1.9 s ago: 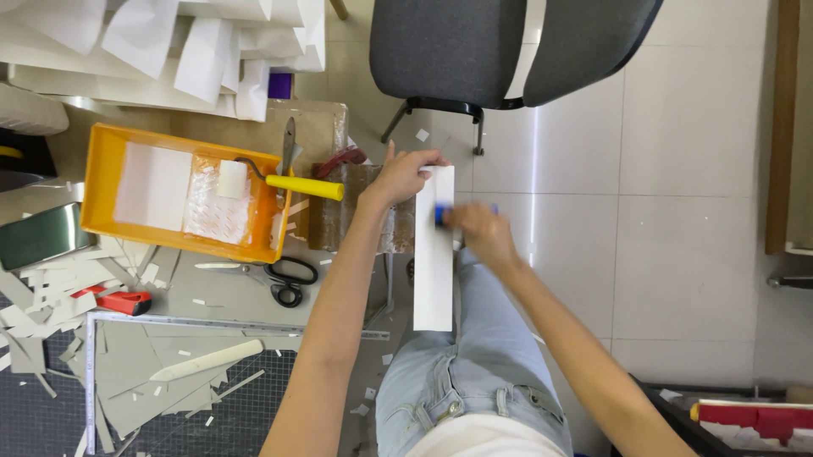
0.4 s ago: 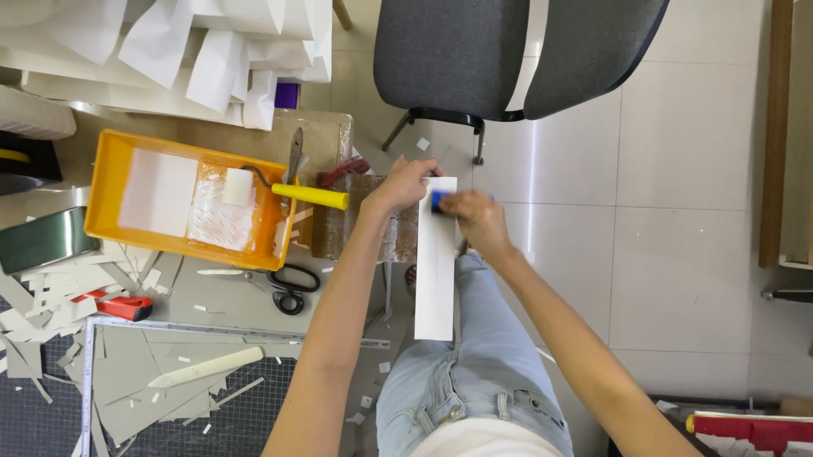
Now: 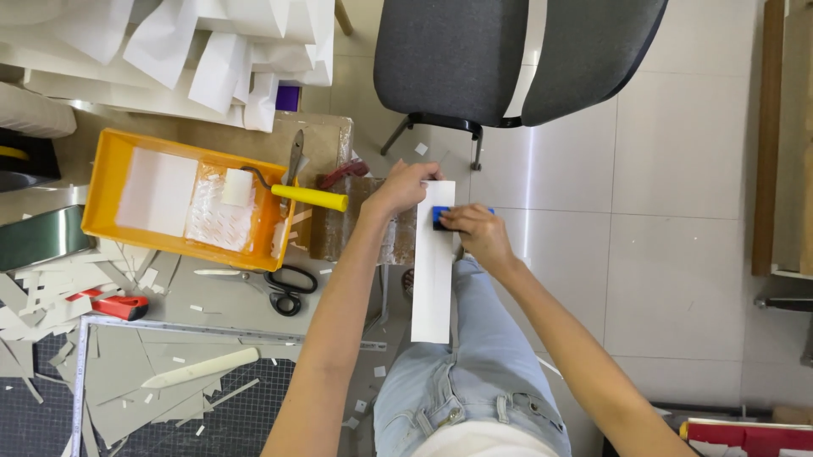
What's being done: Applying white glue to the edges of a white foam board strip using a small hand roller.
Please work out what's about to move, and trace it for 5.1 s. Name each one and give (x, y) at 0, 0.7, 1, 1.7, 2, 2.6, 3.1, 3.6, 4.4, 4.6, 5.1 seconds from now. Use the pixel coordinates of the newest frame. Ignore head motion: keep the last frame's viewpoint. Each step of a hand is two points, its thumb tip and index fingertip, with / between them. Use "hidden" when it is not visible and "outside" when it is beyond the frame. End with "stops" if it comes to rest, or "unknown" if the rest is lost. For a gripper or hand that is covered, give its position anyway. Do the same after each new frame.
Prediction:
white paper-covered board box: (433, 261) (441, 254) (435, 255) (442, 251) (442, 251) (444, 252) (443, 255) (449, 235) (445, 188) (447, 181) (444, 180)
blue and black squeegee: (446, 218) (464, 220) (442, 223) (452, 192) (426, 172) (425, 219) (425, 194) (424, 179) (426, 218) (428, 178) (425, 270)
left hand: (426, 187)/(441, 185) (458, 217)/(455, 219) (437, 221)/(425, 212) (455, 206)/(450, 171) (434, 182)/(413, 157) (435, 228)/(413, 202) (436, 206)/(411, 180) (434, 189)/(411, 162) (436, 226)/(413, 199) (438, 188)/(417, 163) (434, 281)/(411, 255)
right hand: (453, 222)/(439, 225) (461, 242)/(457, 212) (445, 229)/(449, 204) (445, 242)/(455, 204) (447, 241)/(459, 202) (447, 237)/(455, 205) (446, 223)/(458, 182) (441, 326)/(442, 246) (444, 277)/(450, 204) (443, 270)/(451, 194) (443, 269)/(451, 196)

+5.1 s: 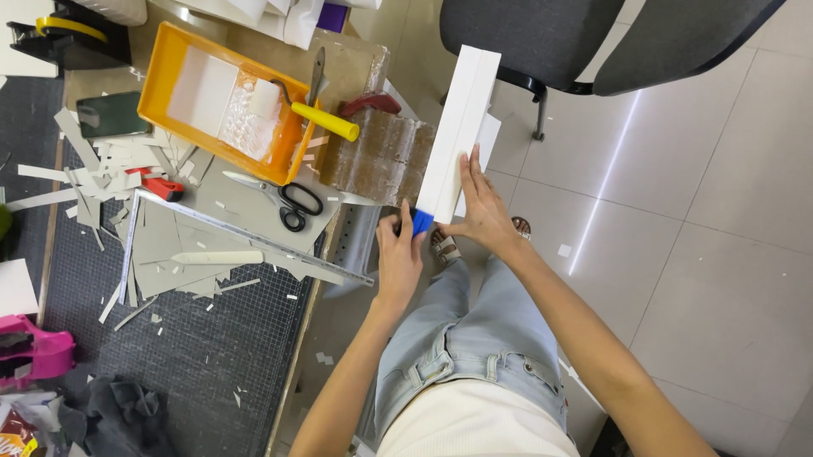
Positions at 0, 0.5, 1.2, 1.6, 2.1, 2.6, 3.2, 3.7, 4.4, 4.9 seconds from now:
blue and black squeegee: (415, 222) (474, 213) (475, 134) (453, 182) (506, 42) (478, 204) (471, 206) (479, 181) (497, 132) (528, 65)
left hand: (422, 236)/(405, 204) (468, 209)/(467, 178) (461, 225)/(423, 183) (459, 224)/(412, 180) (454, 225)/(405, 187) (470, 175)/(468, 130) (466, 170)/(468, 134) (464, 166)/(461, 132) (453, 166)/(459, 140) (472, 174)/(464, 135)
right hand: (438, 227)/(461, 153) (476, 202)/(469, 205) (475, 142)/(470, 116) (459, 191)/(446, 173) (534, 43)/(502, 14) (471, 202)/(487, 192) (461, 205)/(482, 191) (466, 182)/(492, 166) (484, 133)/(509, 120) (521, 61)/(522, 63)

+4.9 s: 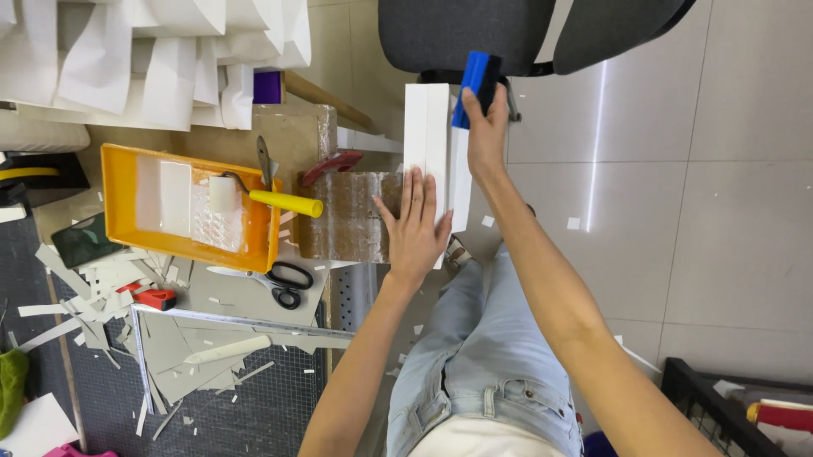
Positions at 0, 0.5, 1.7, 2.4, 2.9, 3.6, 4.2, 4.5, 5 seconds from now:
white paper-covered board box: (429, 175) (427, 228) (427, 251) (430, 252) (432, 252) (429, 251) (429, 247) (429, 225) (430, 176)
blue and black squeegee: (476, 89) (470, 128) (465, 162) (454, 125) (466, 155) (445, 220) (445, 179) (435, 150) (445, 202)
left hand: (452, 211)/(431, 176) (444, 244)/(432, 207) (444, 245)/(434, 206) (445, 246)/(435, 204) (444, 247)/(434, 206) (456, 247)/(420, 211) (457, 342)/(432, 279) (458, 318)/(433, 265) (458, 266)/(409, 220)
right hand: (467, 88)/(470, 88) (464, 126)/(461, 125) (462, 166)/(462, 163) (449, 127)/(455, 124) (470, 150)/(453, 142) (457, 220)/(437, 207) (459, 176)/(436, 160) (444, 157)/(421, 139) (457, 206)/(434, 195)

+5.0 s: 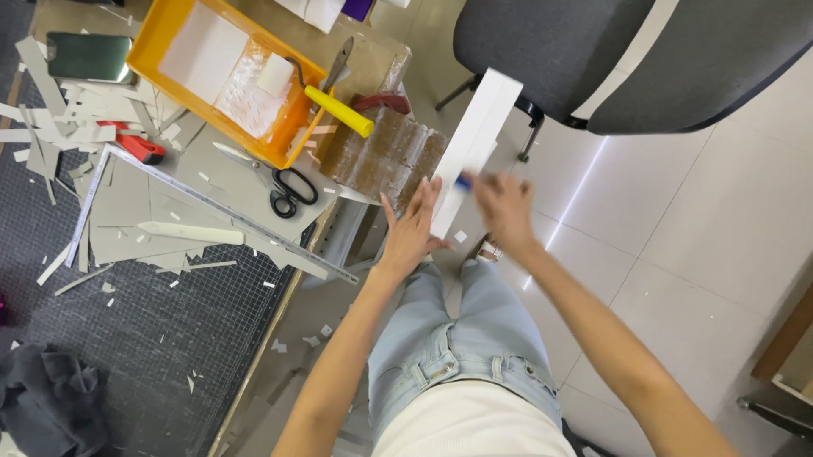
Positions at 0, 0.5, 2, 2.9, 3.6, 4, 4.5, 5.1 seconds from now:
white paper-covered board box: (471, 154) (470, 148) (468, 197) (460, 181) stops
blue and black squeegee: (470, 183) (474, 184) (483, 211) (487, 194) (492, 208) (495, 216) (504, 122) (423, 281)
left hand: (455, 245)/(436, 183) (457, 242)/(423, 181) (463, 81)/(454, 70) (453, 171)/(434, 184) (536, 186)/(524, 161) (487, 178)/(499, 146) (461, 185)/(471, 152) (456, 183)/(470, 153)
right hand: (478, 191)/(465, 172) (482, 194)/(473, 173) (479, 188)/(480, 174) (461, 185)/(485, 171) (427, 224)/(457, 199) (496, 215)/(507, 207) (497, 122)/(515, 112) (428, 287)/(423, 271)

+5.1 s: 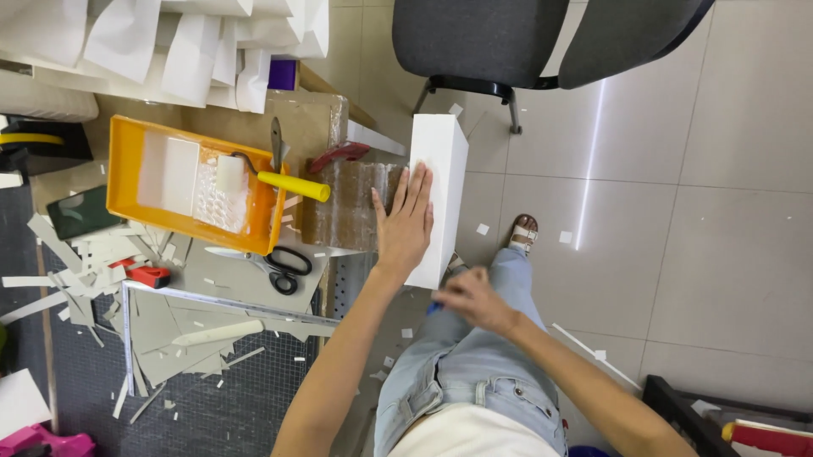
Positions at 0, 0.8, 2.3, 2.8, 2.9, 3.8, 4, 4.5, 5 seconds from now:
white paper-covered board box: (432, 201) (431, 204) (430, 167) (428, 170) (429, 172) (432, 171) (436, 169) (434, 167) (422, 181)
blue and black squeegee: (438, 305) (450, 189) (436, 243) (434, 249) (437, 222) (424, 163) (428, 171) (427, 229) (454, 147)
left hand: (429, 205)/(431, 171) (417, 213)/(416, 179) (444, 248)/(400, 217) (443, 249)/(396, 217) (446, 250)/(396, 217) (450, 253)/(401, 218) (457, 251)/(408, 216) (455, 248)/(397, 219) (453, 257)/(386, 226)
right hand: (446, 307)/(434, 296) (461, 198)/(447, 181) (442, 248)/(424, 237) (441, 253)/(423, 240) (446, 225)/(430, 210) (422, 161)/(415, 156) (427, 166)/(418, 167) (425, 227)/(421, 226) (466, 156)/(447, 128)

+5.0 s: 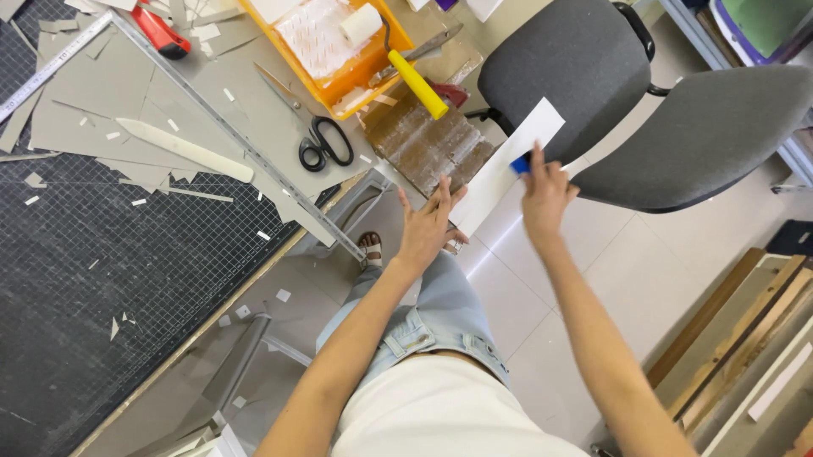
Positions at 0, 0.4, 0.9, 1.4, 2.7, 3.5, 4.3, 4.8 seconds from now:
white paper-covered board box: (506, 166) (507, 164) (508, 165) (509, 168) (458, 216) (456, 221) stops
blue and black squeegee: (526, 164) (469, 212) (491, 195) (500, 178) (488, 247) (457, 236) (499, 181) (487, 201)
left hand: (470, 241)/(452, 178) (466, 233)/(452, 176) (469, 238)/(452, 176) (464, 237)/(456, 185) (502, 185)/(531, 138) (500, 169)/(515, 170) (499, 163)/(519, 174) (496, 160)/(515, 173)
right hand: (526, 177)/(536, 147) (477, 222)/(472, 199) (493, 207)/(496, 179) (509, 193)/(508, 166) (488, 242)/(505, 232) (461, 247)/(450, 235) (502, 191)/(493, 182) (492, 211)/(481, 200)

